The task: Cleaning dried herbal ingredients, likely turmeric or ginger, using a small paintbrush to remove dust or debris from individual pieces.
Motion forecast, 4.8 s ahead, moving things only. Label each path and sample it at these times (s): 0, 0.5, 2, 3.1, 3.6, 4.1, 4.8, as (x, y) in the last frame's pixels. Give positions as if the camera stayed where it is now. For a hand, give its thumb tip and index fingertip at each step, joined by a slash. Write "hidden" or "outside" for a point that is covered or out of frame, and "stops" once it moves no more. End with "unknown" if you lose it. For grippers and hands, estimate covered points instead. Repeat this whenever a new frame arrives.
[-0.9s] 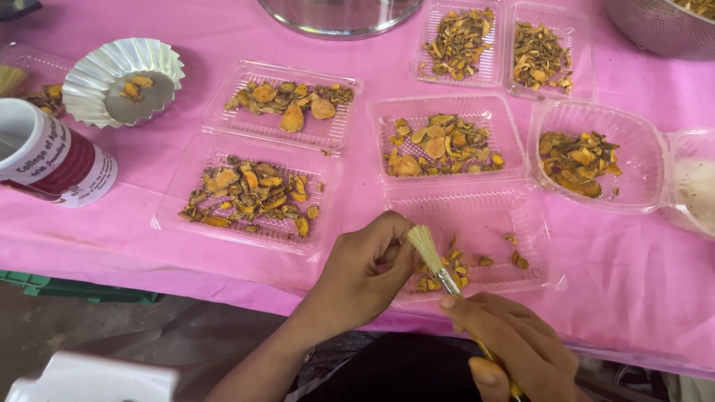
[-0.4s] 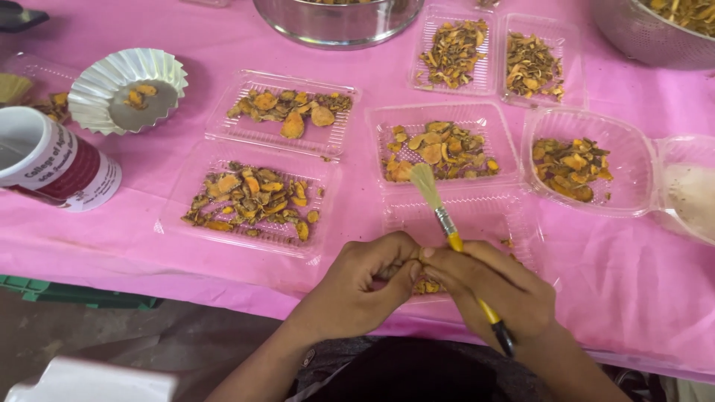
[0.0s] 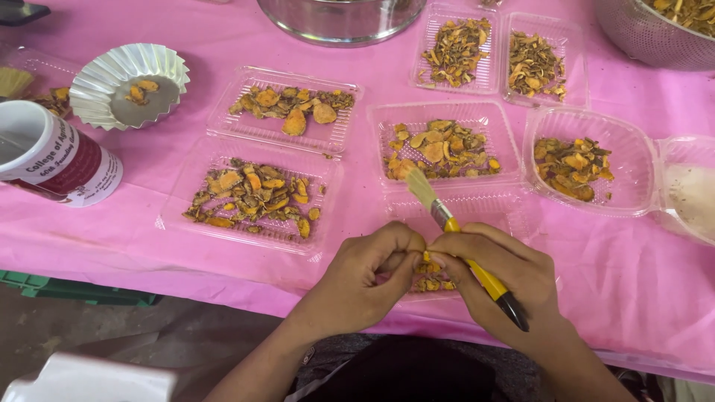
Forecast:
yellow-handled paintbrush: (463, 246) (492, 311) (502, 231) (456, 244) (504, 218) (457, 239) (475, 230)
small dried turmeric piece: (426, 256) (412, 246) (459, 229) hidden hidden hidden hidden
left hand: (421, 261)/(422, 267) (416, 257)/(408, 264) (412, 255)/(413, 260) (386, 253)/(411, 239) (397, 249)/(409, 234) (405, 251)/(415, 241) (425, 267)/(431, 260)
right hand: (440, 254)/(433, 250) (513, 335)/(484, 291) (495, 246)/(483, 230) (480, 278)/(424, 277) (488, 248)/(469, 231) (473, 273)/(438, 275) (446, 262)/(442, 262)

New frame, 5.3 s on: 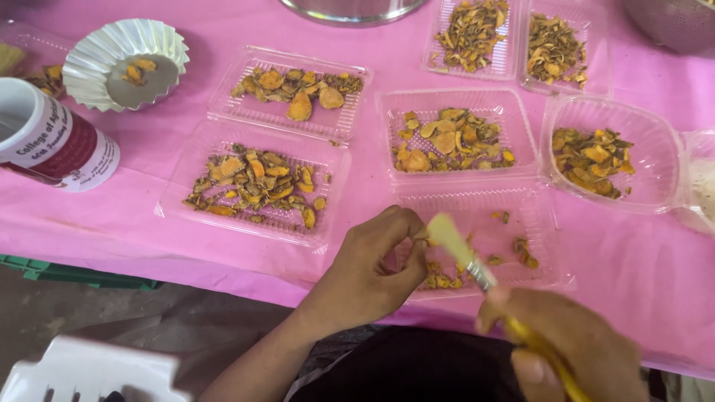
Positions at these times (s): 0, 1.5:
yellow-handled paintbrush: (505, 308) (474, 249)
right hand: (509, 333)/(482, 290) (441, 249)/(440, 245)

